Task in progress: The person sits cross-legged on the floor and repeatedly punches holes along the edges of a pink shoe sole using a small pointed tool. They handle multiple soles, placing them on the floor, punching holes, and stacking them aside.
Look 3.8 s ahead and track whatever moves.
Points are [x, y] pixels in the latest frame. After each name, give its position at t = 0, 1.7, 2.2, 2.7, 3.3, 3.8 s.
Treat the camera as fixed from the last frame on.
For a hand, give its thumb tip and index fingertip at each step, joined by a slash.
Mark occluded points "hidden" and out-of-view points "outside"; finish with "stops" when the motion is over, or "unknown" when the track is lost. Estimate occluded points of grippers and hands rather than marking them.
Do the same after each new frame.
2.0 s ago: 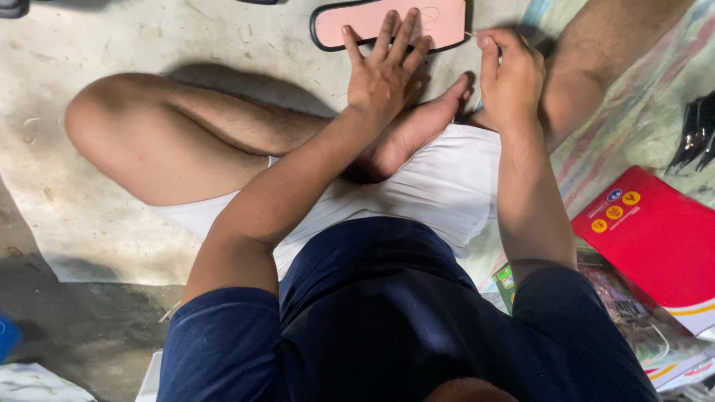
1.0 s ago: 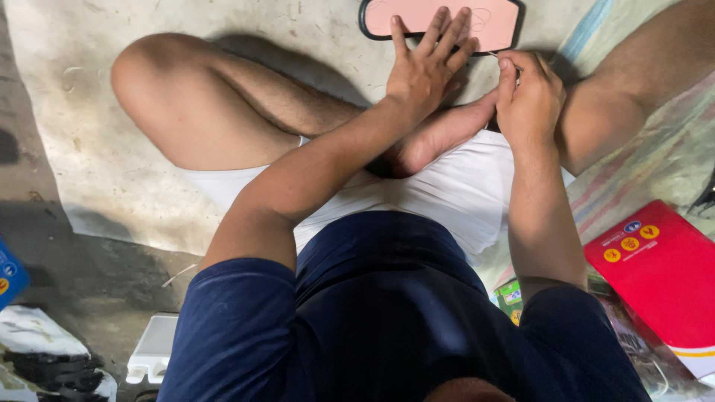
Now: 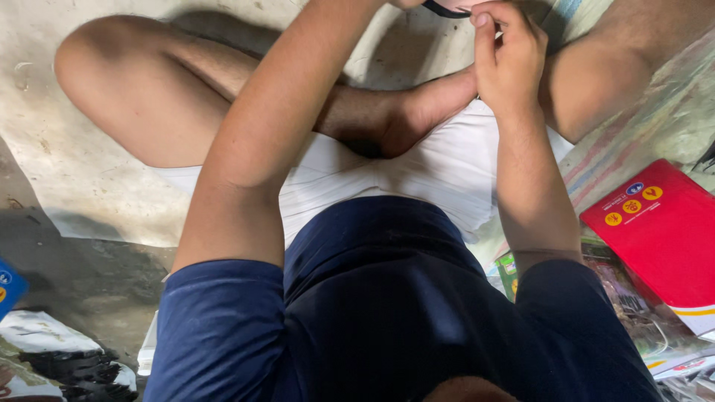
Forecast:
pink sole-shaped template: [456, 3] hidden hidden hidden [451, 57] [451, 57]
black shoe sole: [447, 11] hidden hidden hidden outside outside

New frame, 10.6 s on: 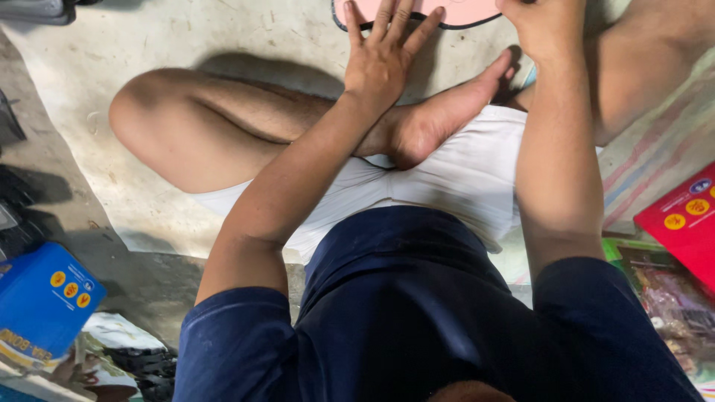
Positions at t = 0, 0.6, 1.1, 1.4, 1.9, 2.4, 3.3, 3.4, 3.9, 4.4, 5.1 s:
pink sole-shaped template: [422, 7] outside outside outside [375, 13] outside outside outside outside outside outside
black shoe sole: [422, 16] outside outside outside [378, 18] outside [434, 4] [420, 4] [413, 1] outside outside
left hand: [400, 53]/[441, 6] [395, 46]/outside [396, 43]/outside [388, 48]/[420, 2] [376, 67]/[398, 22] [386, 54]/[401, 2] [411, 42]/outside [412, 42]/outside [411, 44]/outside [404, 35]/outside [406, 35]/outside
right hand: [506, 2]/outside outside outside outside outside outside unknown

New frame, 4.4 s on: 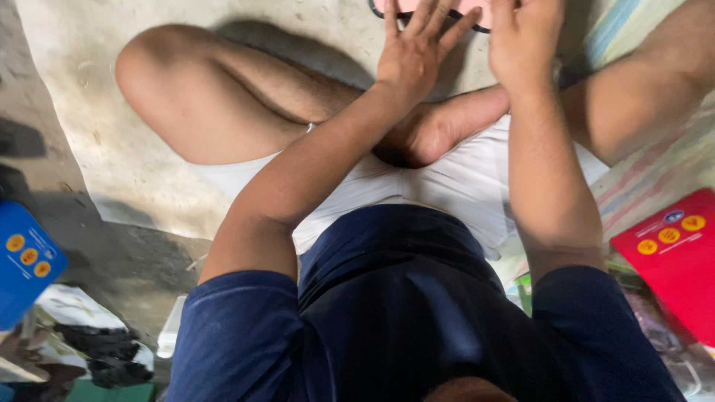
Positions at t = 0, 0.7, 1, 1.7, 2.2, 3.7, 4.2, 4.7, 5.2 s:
pink sole-shaped template: [447, 7] outside outside [460, 3] [455, 6] [452, 15] [450, 15] [449, 19] [448, 21]
black shoe sole: [449, 15] outside [470, 0] [457, 14] [454, 17] [453, 23] stops
left hand: [433, 50]/[476, 7] [434, 49]/[445, 8] [429, 50]/[458, 12] [430, 50]/[483, 8] [432, 57]/[484, 7] [436, 58]/[480, 8] stops
right hand: outside/[509, 4] outside outside unknown

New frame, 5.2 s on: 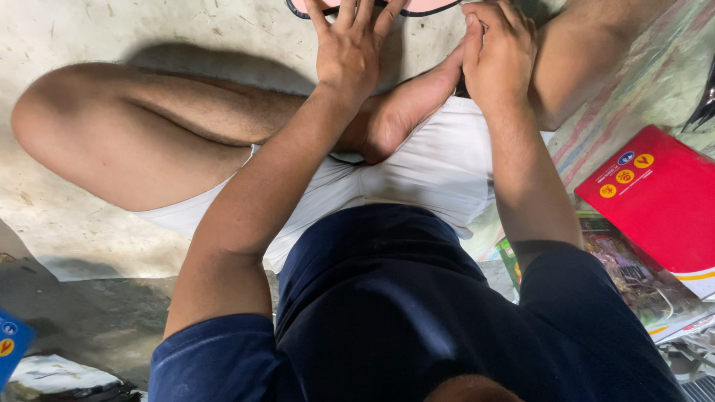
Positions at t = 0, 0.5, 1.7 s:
right hand: [475, 21]/[469, 11] [439, 25]/[434, 22] [435, 17]/[426, 11]

